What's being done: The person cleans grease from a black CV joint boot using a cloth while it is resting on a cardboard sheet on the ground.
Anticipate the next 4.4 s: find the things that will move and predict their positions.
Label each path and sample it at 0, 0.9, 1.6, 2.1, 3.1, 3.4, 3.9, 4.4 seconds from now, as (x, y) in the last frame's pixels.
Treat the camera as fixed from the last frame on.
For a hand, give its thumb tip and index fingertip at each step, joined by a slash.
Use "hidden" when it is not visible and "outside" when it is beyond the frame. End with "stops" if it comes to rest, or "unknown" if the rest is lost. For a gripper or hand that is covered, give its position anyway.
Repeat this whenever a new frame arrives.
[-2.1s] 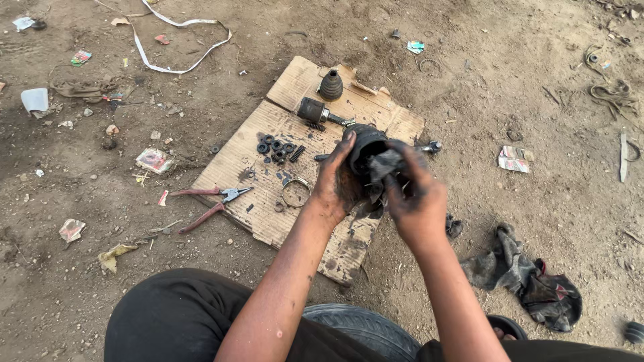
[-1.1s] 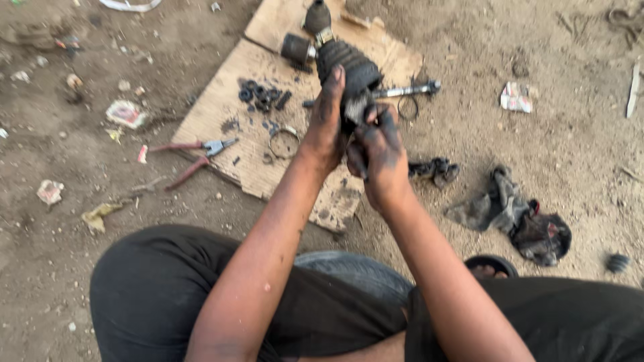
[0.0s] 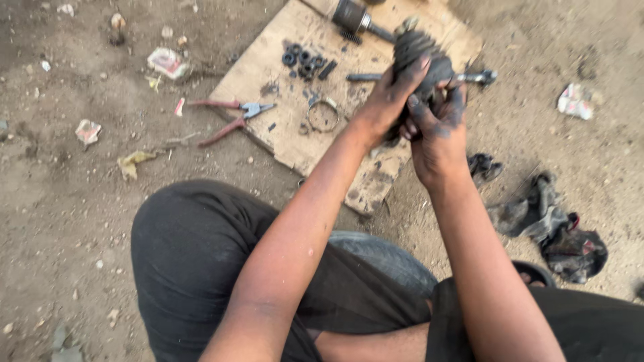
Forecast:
large black ribbed CV boot: (421, 60) (406, 19) (371, 22) (366, 25) (421, 69) (420, 70) (419, 67) (434, 77)
greasy grey wiping cloth: (418, 109) (419, 94) (398, 88) (414, 89) (424, 100) (411, 152) (418, 111) (416, 127)
left hand: (425, 61)/(419, 62) (416, 36)/(403, 15) (399, 25)/(384, 12) (383, 28)/(372, 22) (414, 61)/(426, 73) (432, 75)/(434, 83) (431, 74)/(421, 85) (441, 89)/(432, 79)
right hand: (411, 103)/(435, 85) (511, 67)/(523, 44) (455, 96)/(446, 94) (468, 90)/(459, 94) (446, 112)/(464, 44) (434, 119)/(459, 55) (429, 118)/(451, 69) (438, 126)/(472, 58)

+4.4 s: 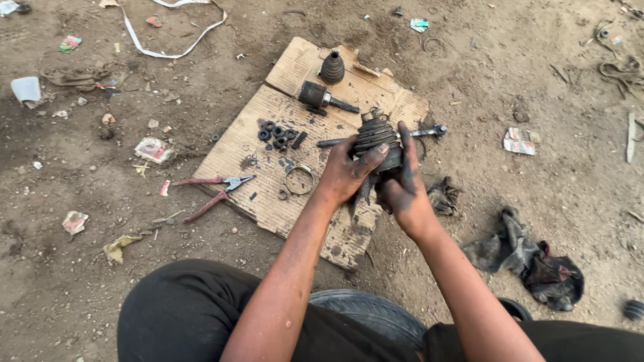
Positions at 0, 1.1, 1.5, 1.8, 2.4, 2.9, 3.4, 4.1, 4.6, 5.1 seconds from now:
large black ribbed CV boot: (378, 143) (369, 125) (397, 135) (421, 153) (411, 162) (416, 160) (385, 140) (347, 133) (363, 133) (377, 149)
greasy grey wiping cloth: (370, 187) (391, 159) (387, 184) (409, 201) (387, 200) (399, 201) (368, 188) (434, 187) (370, 151) (368, 177)
left hand: (383, 154)/(380, 143) (338, 125)/(377, 119) (377, 142)/(399, 144) (416, 159)/(419, 174) (415, 175)/(411, 156) (422, 174)/(410, 160) (374, 144)/(387, 143) (319, 126)/(348, 118) (334, 130)/(371, 126) (369, 139)/(377, 151)
right hand: (388, 185)/(407, 125) (417, 158)/(459, 106) (407, 159)/(455, 117) (462, 144)/(488, 119) (395, 162)/(377, 162) (427, 148)/(492, 135) (378, 174)/(360, 174) (461, 155)/(460, 158) (370, 175)/(374, 159) (375, 203)/(361, 201)

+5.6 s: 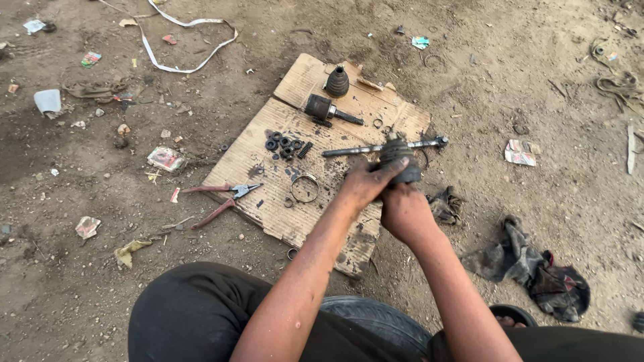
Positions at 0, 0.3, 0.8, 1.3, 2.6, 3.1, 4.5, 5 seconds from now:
large black ribbed CV boot: (399, 161) (396, 149) (387, 168) (392, 162) (338, 133) (348, 140) (374, 163) (391, 153)
greasy grey wiping cloth: (370, 187) (368, 188) (366, 206) (361, 213) (405, 182) (451, 172) (353, 216) (394, 186)
left hand: (402, 166)/(397, 175) (375, 146)/(383, 158) (389, 161)/(383, 159) (386, 153)/(391, 158) (313, 130)/(332, 119) (319, 131)/(343, 126) (371, 150)/(373, 156) (392, 150)/(383, 131)
right hand: (391, 208)/(384, 202) (386, 201)/(375, 188) (378, 214)/(377, 210) (381, 207)/(367, 209) (423, 162)/(422, 154) (493, 143)/(491, 141) (365, 209)/(362, 208) (409, 188)/(409, 183)

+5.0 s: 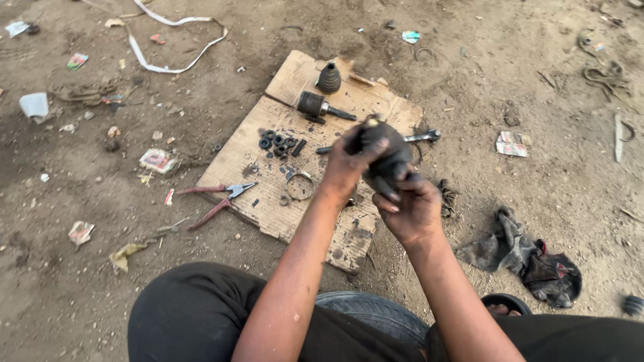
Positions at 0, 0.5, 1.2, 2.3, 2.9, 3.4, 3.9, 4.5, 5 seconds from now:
large black ribbed CV boot: (383, 148) (344, 131) (325, 129) (329, 137) (335, 145) (340, 153) (348, 145) (342, 141) (351, 147)
greasy grey wiping cloth: (387, 181) (351, 186) (342, 208) (364, 226) (380, 179) (347, 186) (348, 194) (393, 153) (353, 181)
left hand: (384, 145)/(375, 126) (313, 122)/(337, 115) (296, 122)/(310, 116) (303, 127)/(317, 122) (307, 130)/(325, 131) (336, 135)/(341, 141) (337, 130)/(346, 138) (308, 126)/(335, 120) (330, 129)/(352, 136)
right hand: (402, 182)/(402, 178) (388, 167)/(391, 157) (362, 202)/(364, 200) (381, 214)/(382, 216) (427, 154)/(415, 157) (352, 207)/(356, 195) (377, 177)/(378, 187) (421, 174)/(425, 149) (372, 184)/(372, 167)

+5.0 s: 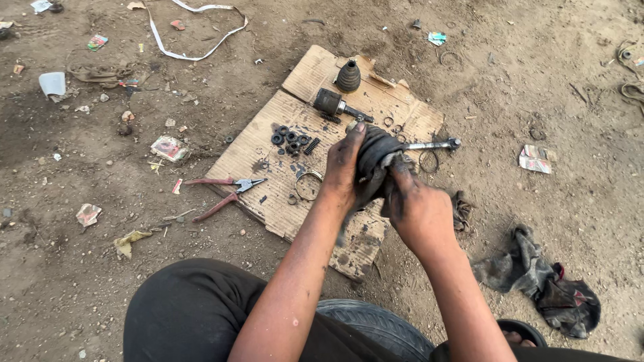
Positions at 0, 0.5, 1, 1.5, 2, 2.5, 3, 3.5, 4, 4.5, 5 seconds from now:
large black ribbed CV boot: (376, 149) (381, 154) (386, 155) (369, 139) (350, 135) (400, 152) (407, 162) (396, 159) (397, 161) (386, 157) (385, 160)
greasy grey wiping cloth: (374, 183) (375, 190) (393, 177) (396, 167) (414, 163) (433, 150) (402, 207) (397, 194) (405, 193) (396, 183) (375, 209)
left hand: (357, 129)/(377, 137) (369, 128)/(378, 138) (358, 128)/(391, 138) (336, 122)/(374, 117) (314, 120)/(338, 113) (375, 127)/(395, 137) (395, 136)/(401, 150) (383, 132)/(392, 145) (383, 136)/(401, 147) (355, 130)/(397, 139) (373, 138)/(383, 149)
right hand: (394, 188)/(395, 170) (391, 201)/(385, 170) (388, 195)/(387, 164) (406, 186)/(415, 170) (449, 174)/(460, 160) (429, 160)/(441, 147) (428, 168)/(437, 158) (421, 167)/(427, 152) (421, 168)/(435, 165) (423, 164)/(426, 160) (393, 193)/(394, 181)

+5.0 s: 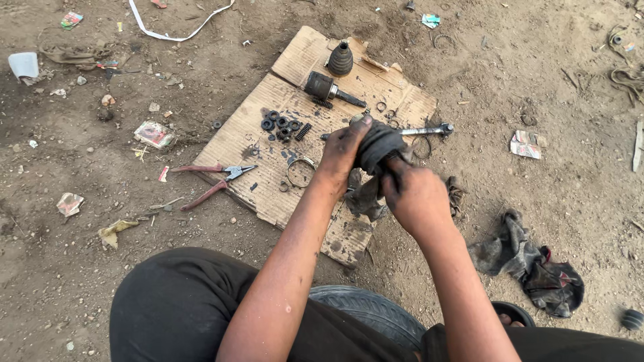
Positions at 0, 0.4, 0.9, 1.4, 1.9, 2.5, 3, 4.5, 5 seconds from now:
large black ribbed CV boot: (378, 146) (378, 149) (369, 154) (378, 141) (342, 127) (339, 128) (347, 129) (364, 171) (393, 158)
greasy grey wiping cloth: (368, 196) (369, 194) (363, 200) (372, 179) (373, 151) (434, 167) (463, 172) (338, 205) (390, 199)
left hand: (366, 122)/(376, 134) (370, 126)/(372, 139) (351, 129)/(361, 137) (356, 129)/(380, 135) (312, 109)/(342, 106) (308, 110)/(332, 106) (316, 108)/(343, 108) (366, 145)/(342, 164) (390, 128)/(392, 136)
right hand: (386, 179)/(387, 167) (384, 191)/(391, 179) (370, 187)/(369, 190) (376, 171)/(371, 159) (381, 162)/(375, 164) (468, 143)/(476, 130) (496, 146)/(502, 140) (368, 201)/(361, 195) (396, 191)/(402, 202)

